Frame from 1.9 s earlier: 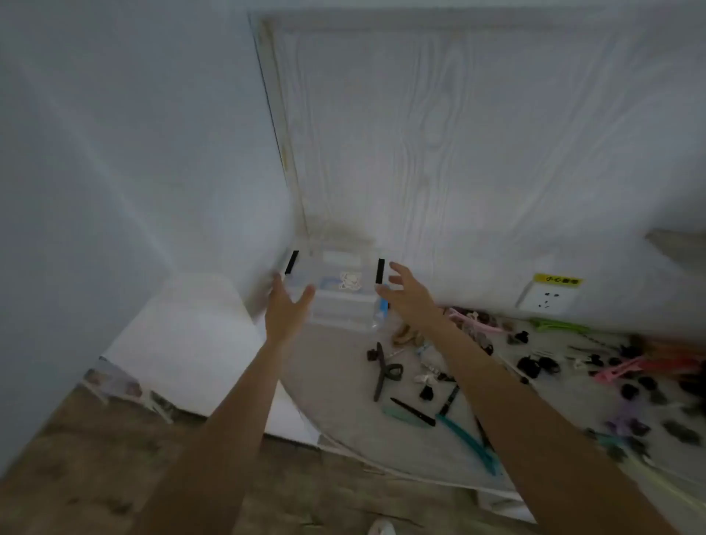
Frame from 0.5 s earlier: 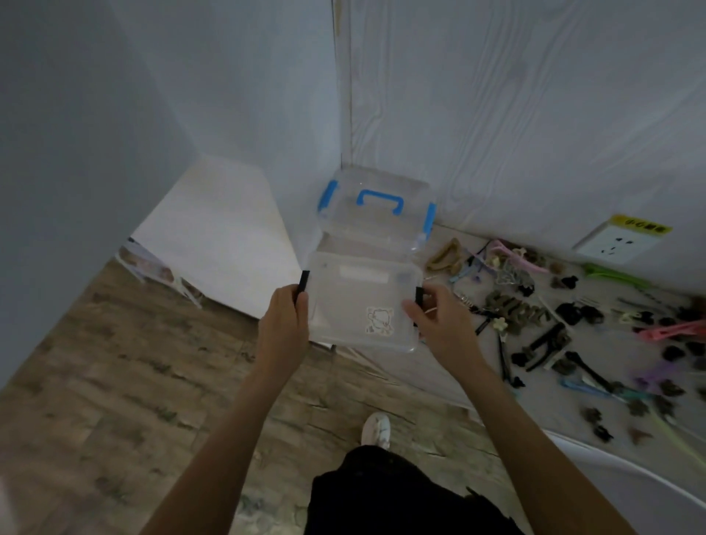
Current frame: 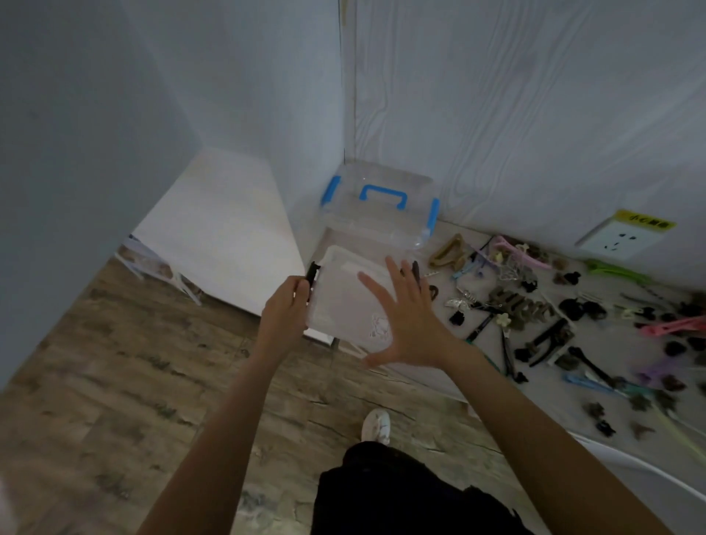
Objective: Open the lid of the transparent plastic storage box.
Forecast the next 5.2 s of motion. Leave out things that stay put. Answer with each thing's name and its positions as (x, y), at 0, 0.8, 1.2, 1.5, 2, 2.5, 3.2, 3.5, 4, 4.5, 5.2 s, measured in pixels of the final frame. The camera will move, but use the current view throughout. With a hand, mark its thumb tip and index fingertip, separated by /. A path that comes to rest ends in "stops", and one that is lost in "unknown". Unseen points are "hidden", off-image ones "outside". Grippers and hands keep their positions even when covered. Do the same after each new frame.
clear storage box with black latches: (359, 300) (283, 305) (265, 322) (272, 301) (305, 293) (363, 295) stops
clear lid with white cartoon print: (364, 293) (391, 308) (366, 305) (368, 302) (362, 304) hidden hidden hidden hidden hidden hidden
clear storage box with blue latches: (378, 216) (378, 216) (378, 216) (378, 216) (378, 216) (378, 216) (381, 218) (405, 225) (397, 226) (391, 232) (379, 221)
clear lid with blue handle: (382, 200) (382, 200) (382, 200) (382, 200) (382, 200) (382, 200) (382, 200) (408, 206) (401, 205) (409, 204) (401, 178)
left hand: (302, 280)/(309, 287) (196, 306)/(213, 314) (197, 306)/(208, 306) (179, 298)/(201, 302) (225, 284)/(244, 295) (310, 274)/(311, 271) (351, 219)/(338, 195) (365, 208)/(350, 195) (357, 210)/(342, 194) (340, 204)/(350, 211) (372, 235)/(367, 235)
right hand: (357, 362)/(363, 270) (385, 348)/(386, 270) (351, 338)/(349, 277) (349, 334)/(348, 276) (383, 293)/(375, 283) (399, 290)/(402, 290) (426, 209)/(443, 203) (452, 218)/(462, 211) (467, 223)/(465, 209) (433, 246)/(430, 234) (452, 184)/(461, 167)

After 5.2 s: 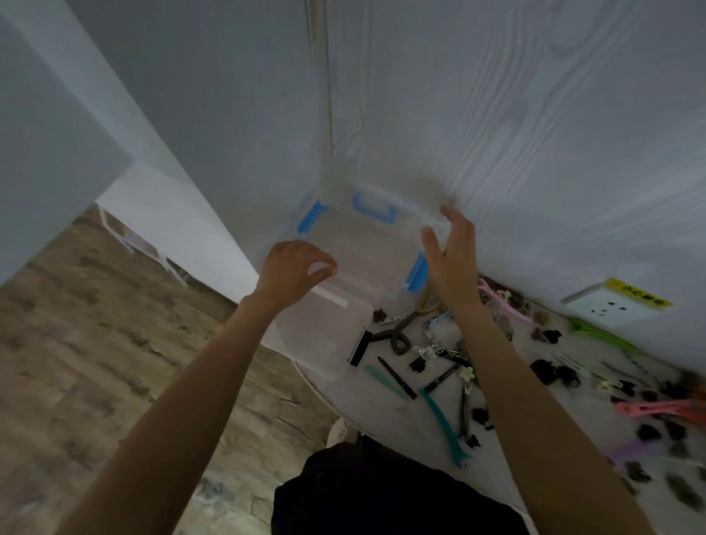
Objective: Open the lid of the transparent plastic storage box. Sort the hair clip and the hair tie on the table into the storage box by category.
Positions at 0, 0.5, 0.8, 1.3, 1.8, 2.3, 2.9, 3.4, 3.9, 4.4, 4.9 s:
olive wavy claw clip: (507, 356) (507, 356) (507, 356) (507, 356) (507, 356) (507, 356) (507, 356) (507, 356) (507, 356) (512, 344) (516, 329)
cream rectangular claw clip: hidden hidden hidden hidden outside outside outside outside outside (665, 438) (642, 443)
large black claw clip: hidden hidden hidden hidden outside outside outside outside outside (679, 524) (629, 475)
gray-brown looped claw clip: (395, 335) (395, 335) (387, 335) (423, 353) hidden hidden (485, 338) stops
long black pointed hair clip: (397, 377) (397, 377) (397, 377) (414, 385) hidden hidden hidden (467, 378) stops
light blue hair clip: (545, 459) (545, 459) (545, 459) (545, 459) (545, 459) (552, 446) (560, 432) stops
left hand: (335, 267)/(332, 264) (322, 265)/(322, 255) (340, 306)/(345, 288) (418, 410)/(406, 355) (475, 398)/(450, 341) (509, 364)/(486, 332) (538, 447)/(510, 391) (619, 511)/(633, 467) (591, 478)/(608, 431) (610, 457)/(603, 407) (552, 386)/(577, 359)
right hand: (425, 227)/(440, 207) (393, 242)/(403, 213) (396, 331)/(392, 313) (423, 368)/(425, 333) (526, 493)/(593, 484) (525, 418)/(573, 395) (544, 463)/(578, 434) outside (695, 461)/outside (627, 439)/(652, 415) (664, 458)/(647, 415)

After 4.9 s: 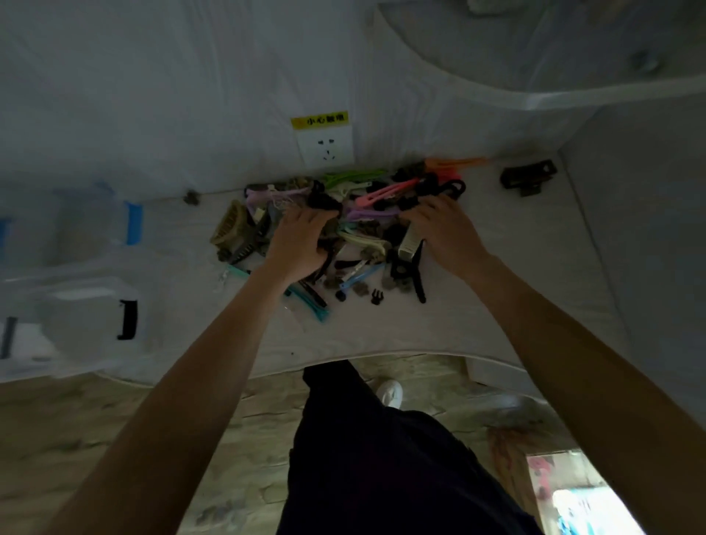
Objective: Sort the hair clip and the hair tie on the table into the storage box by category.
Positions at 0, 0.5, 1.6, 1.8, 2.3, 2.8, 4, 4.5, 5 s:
olive wavy claw clip: (284, 211) (261, 195) (100, 230) (104, 233) (73, 243) stops
cream rectangular claw clip: (411, 240) (389, 195) (81, 202) (75, 204) (85, 230) stops
large black claw clip: (410, 272) (410, 272) (410, 272) (410, 272) (410, 272) (409, 269) (422, 233) (172, 210) (68, 222)
dark rectangular claw clip: (528, 176) (528, 176) (528, 176) (528, 176) (528, 176) (525, 172) (468, 251) (332, 249) (125, 211)
left hand: (324, 242)/(332, 206) (261, 202)/(236, 189) (84, 235)/(74, 242) (53, 227)/(58, 236) (168, 190)/(184, 178) (411, 272)/(406, 221) (429, 230)/(434, 218) (190, 203)/(175, 182) (82, 221)/(46, 191)
right hand: (435, 241)/(408, 215) (388, 196)/(395, 194) (71, 194)/(108, 178) (73, 198)/(100, 175) (258, 222)/(256, 207) (495, 220)/(506, 182) (458, 263)/(471, 230) (323, 238)/(324, 220) (91, 207)/(92, 182)

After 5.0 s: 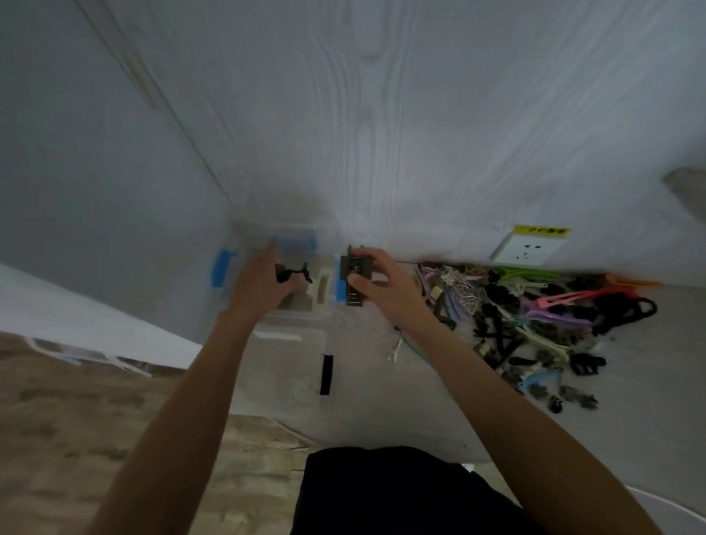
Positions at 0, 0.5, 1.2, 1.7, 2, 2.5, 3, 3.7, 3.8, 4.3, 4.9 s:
large black claw clip: (291, 272) (294, 280) (298, 290) (298, 290) (298, 290) hidden hidden hidden hidden hidden hidden
dark rectangular claw clip: (354, 277) (318, 291) stops
tan claw clip: (411, 293) (411, 293) (417, 300) (462, 298) (464, 307) (344, 260) (261, 283) stops
black looped claw clip: (625, 310) (625, 310) (619, 306) (587, 315) (587, 324) (447, 313) (305, 247) (291, 261) stops
gray-brown looped claw clip: (440, 322) (440, 322) (440, 322) (440, 322) (440, 322) (440, 322) (440, 322) (440, 322) (440, 322) (440, 322) (447, 340)
silver metal claw clip: hidden hidden hidden hidden hidden hidden hidden hidden hidden (444, 281) (385, 318)
left hand: (304, 274)/(276, 241) (281, 262)/(284, 257) (436, 311)/(417, 285) (483, 314)/(470, 278) (482, 321)/(470, 286) (354, 264)/(339, 249) (263, 281)/(254, 273) (429, 291)/(427, 271) (453, 296)/(453, 268) (450, 279)/(448, 277) (393, 321)/(385, 300)
right hand: (350, 275)/(351, 253) (325, 270)/(325, 245) (562, 327)/(580, 310) (594, 341)/(593, 296) (612, 341)/(625, 318) (446, 310)/(461, 303) (301, 261)/(310, 223) (496, 317)/(493, 302) (504, 321)/(505, 299) (503, 331)/(507, 311) (452, 347)/(444, 329)

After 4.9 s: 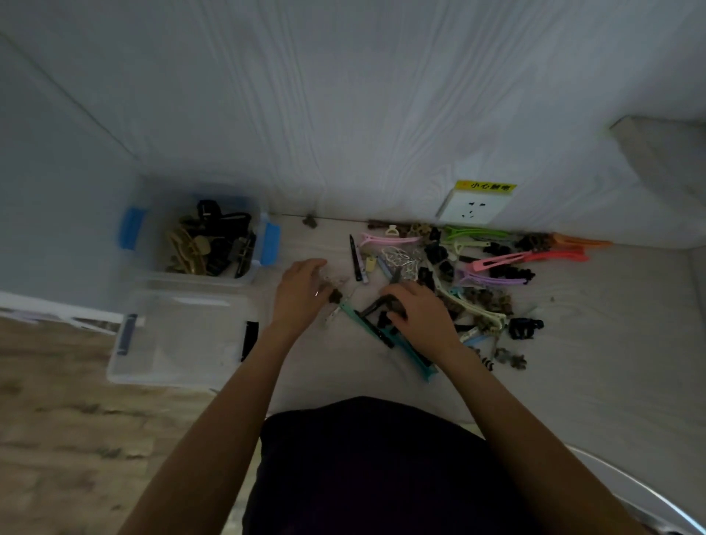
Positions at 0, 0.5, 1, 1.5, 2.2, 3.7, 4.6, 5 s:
gray-brown looped claw clip: (385, 304) (391, 276) (263, 216) (185, 253) hidden hidden hidden hidden
silver metal claw clip: (323, 281) (285, 255) (198, 262) hidden hidden hidden hidden hidden
silver lattice claw clip: (399, 263) (399, 263) (399, 263) (399, 263) (399, 263) (384, 274) (199, 230) (185, 233)
small round black claw clip: (436, 254) (436, 254) (436, 254) (436, 254) (436, 254) (426, 280) (308, 253) (248, 219)
left hand: (331, 285)/(324, 263) (298, 256)/(288, 238) (187, 256)/(185, 241) (168, 269)/(128, 237) (196, 255)/(194, 234) (381, 284)/(387, 255) (206, 247)/(194, 209) (185, 234)/(182, 205)
right hand: (389, 312)/(383, 293) (392, 279)/(396, 252) (271, 234)/(264, 201) (195, 263)/(174, 234) (246, 253)/(230, 238) (419, 283)/(429, 267) (292, 262)/(296, 240) (236, 228)/(245, 205)

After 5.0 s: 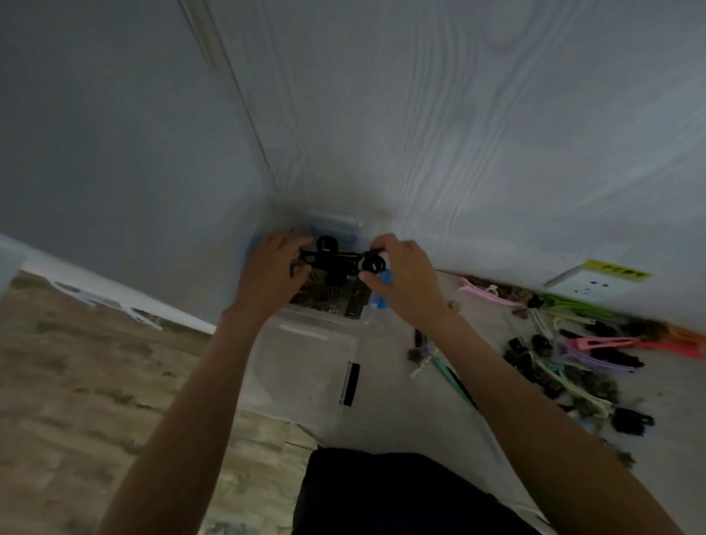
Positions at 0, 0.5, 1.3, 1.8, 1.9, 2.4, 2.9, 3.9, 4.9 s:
silver lattice claw clip: (298, 263) (297, 253) (292, 244) stops
long teal hair clip: (504, 427) (504, 427) (504, 427) (504, 427) (504, 427) (488, 407) (493, 400) (499, 395) (502, 412)
mint green flat hair clip: (448, 375) (448, 375) (448, 375) (448, 375) (448, 375) (448, 375) (448, 375) (448, 393) (387, 332)
thin black hair clip: (418, 338) hidden hidden (446, 327) (450, 341) (445, 351) (441, 356) (460, 387) (371, 357)
left hand: (305, 265)/(307, 238) (298, 255)/(294, 231) (467, 350)/(473, 312) (445, 374)/(439, 339) (441, 378)/(444, 347) (440, 380)/(442, 348) (438, 355)/(433, 352) (451, 387)/(446, 383) (378, 352)/(381, 336)
right hand: (362, 271)/(372, 250) (365, 265)/(371, 267) (511, 384)/(518, 359) (529, 464)/(574, 420) (508, 454)/(547, 407) (478, 441)/(510, 407) (496, 411)/(510, 389) (497, 400)/(510, 380) (494, 401)/(491, 416)

